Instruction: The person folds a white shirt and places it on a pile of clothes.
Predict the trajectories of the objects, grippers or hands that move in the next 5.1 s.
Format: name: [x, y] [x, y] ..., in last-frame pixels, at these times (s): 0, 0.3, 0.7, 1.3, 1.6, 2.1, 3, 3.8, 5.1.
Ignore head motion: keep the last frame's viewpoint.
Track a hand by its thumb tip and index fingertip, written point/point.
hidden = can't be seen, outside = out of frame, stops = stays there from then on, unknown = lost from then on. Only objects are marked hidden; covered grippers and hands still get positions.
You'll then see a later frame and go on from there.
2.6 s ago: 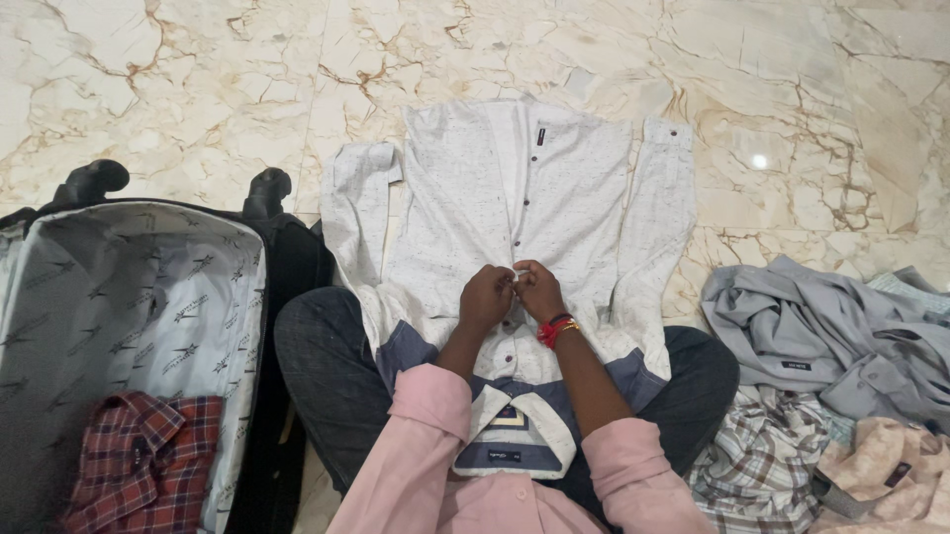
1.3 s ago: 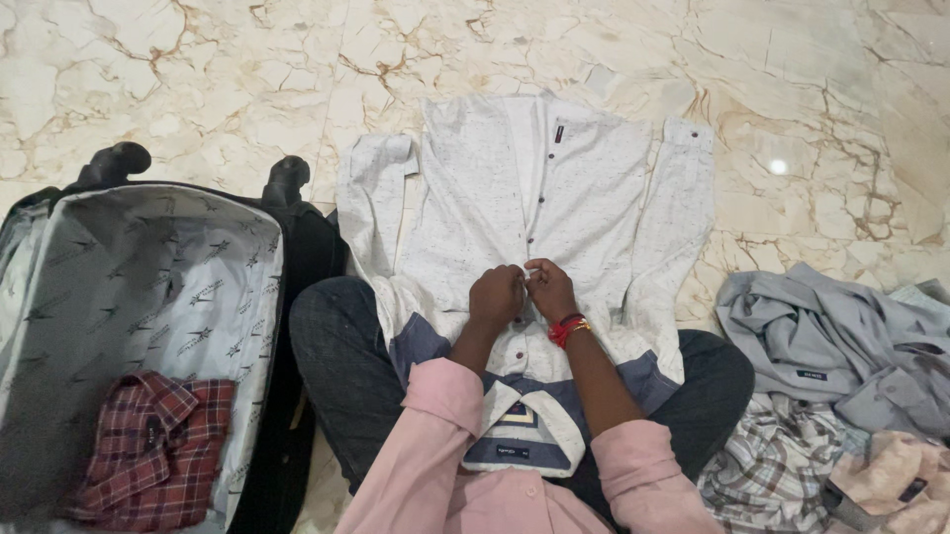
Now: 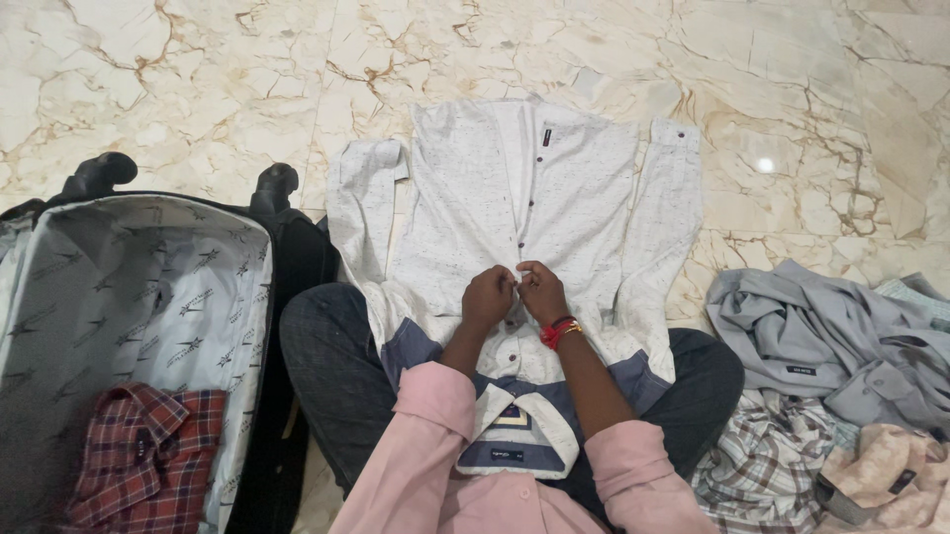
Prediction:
white shirt with blue shoulders: [518, 270] [518, 270] [518, 270] [516, 274] [516, 275] [513, 282] [511, 294] stops
left hand: [511, 279]/[509, 279] [512, 280]/[510, 279] [511, 283]/[512, 281] [512, 283]/[508, 285] [513, 282]/[509, 282] [510, 293]/[508, 293] [489, 305]/[484, 302] [497, 290]/[493, 291] [509, 277]/[504, 279]
right hand: [520, 284]/[518, 270] [522, 285]/[518, 270] [521, 286]/[518, 269] [524, 285]/[517, 275] [522, 286]/[513, 278] [521, 295]/[511, 285] [530, 303]/[540, 297] [530, 286]/[531, 288] [525, 274]/[526, 271]

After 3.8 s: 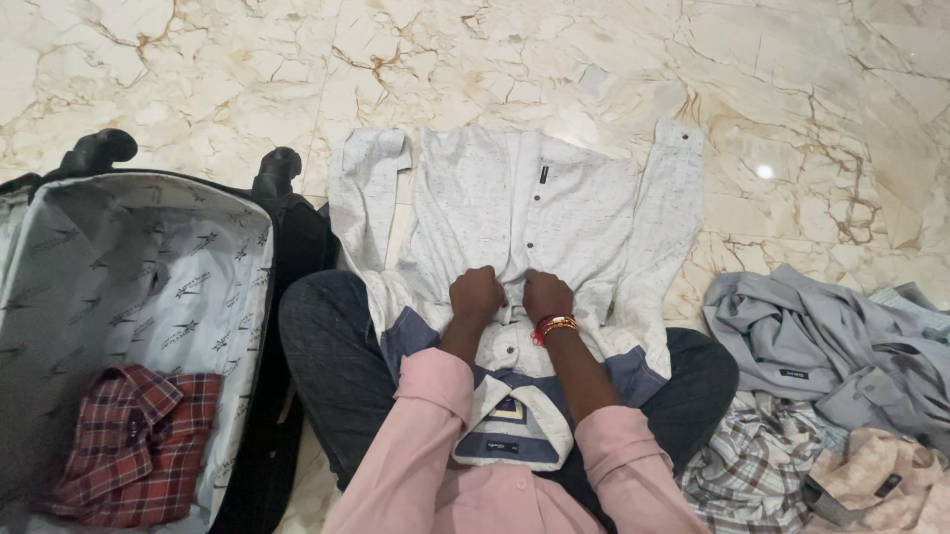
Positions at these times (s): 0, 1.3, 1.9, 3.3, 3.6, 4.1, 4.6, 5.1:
left hand: [496, 285]/[492, 285] [508, 271]/[504, 273] [509, 266]/[511, 268] [517, 277]/[518, 268] stops
right hand: [529, 281]/[530, 284] [525, 269]/[525, 267] [522, 269]/[520, 265] [523, 273]/[526, 264] stops

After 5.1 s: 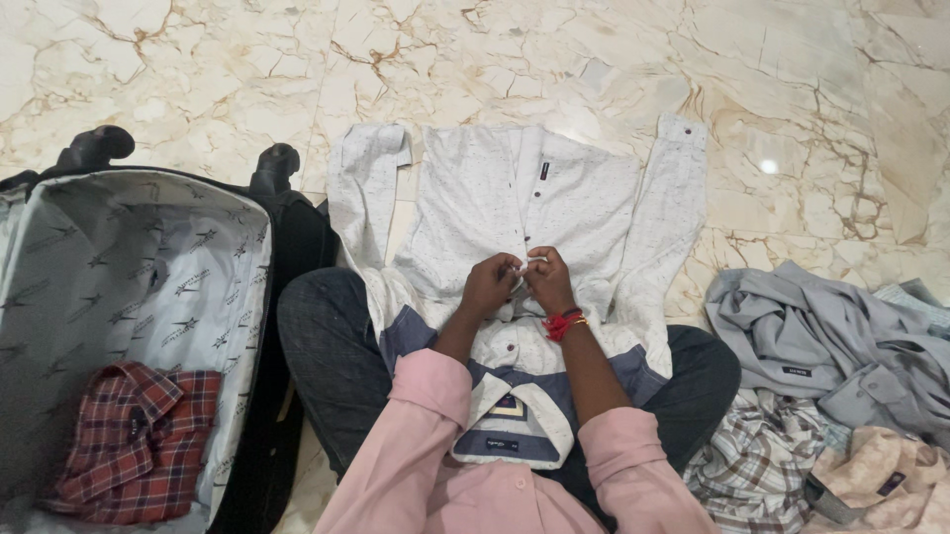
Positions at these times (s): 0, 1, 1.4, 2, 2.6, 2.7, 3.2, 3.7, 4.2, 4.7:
left hand: [518, 272]/[518, 266] [516, 269]/[518, 264] [514, 269]/[517, 265] [506, 279]/[508, 266] [505, 267]/[498, 261] [509, 264]/[497, 255] [499, 267]/[494, 263] [506, 264]/[504, 256] [512, 260]/[506, 262] [516, 267]/[509, 265]
right hand: [523, 271]/[530, 255] [524, 268]/[532, 257] [523, 268]/[530, 260] [518, 287]/[516, 271] [520, 271]/[522, 267] [530, 257]/[528, 254] [518, 269]/[515, 266] stops

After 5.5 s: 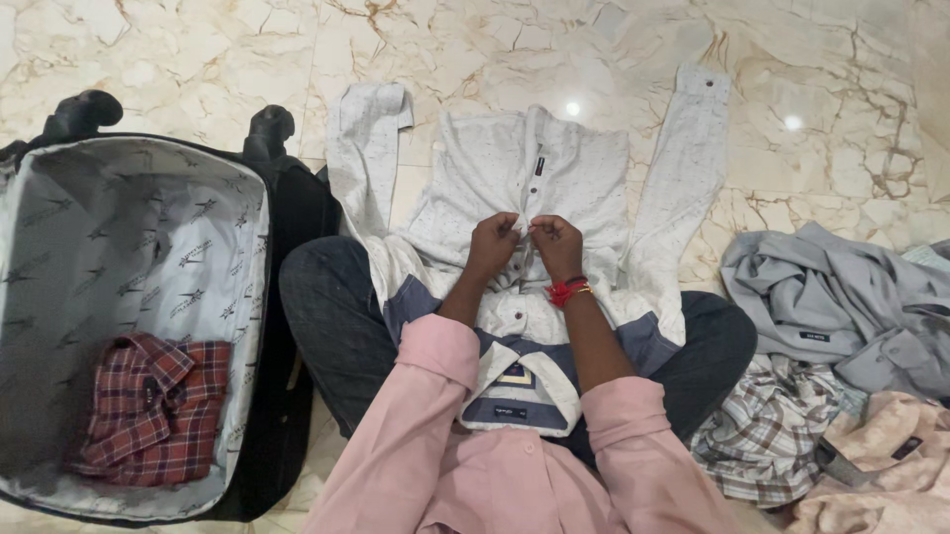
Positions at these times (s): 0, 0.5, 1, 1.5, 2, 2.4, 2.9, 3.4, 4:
white shirt with blue shoulders: [522, 266] [522, 266] [523, 258] [521, 244] [522, 233] stops
left hand: [518, 231]/[517, 219] [512, 225]/[508, 213] [527, 212]/[524, 202] [535, 174]/[530, 166] [540, 162]/[539, 155] [538, 169]/[541, 160] [545, 164]/[540, 156] [547, 170]/[548, 159] [521, 167]/[516, 171]
right hand: [531, 229]/[531, 225] [531, 230]/[530, 225] [534, 212]/[533, 207] [541, 179]/[540, 174] [545, 174]/[544, 170] [548, 174]/[548, 167] [546, 175]/[544, 170] [556, 169]/[566, 153] [540, 186]/[539, 177]

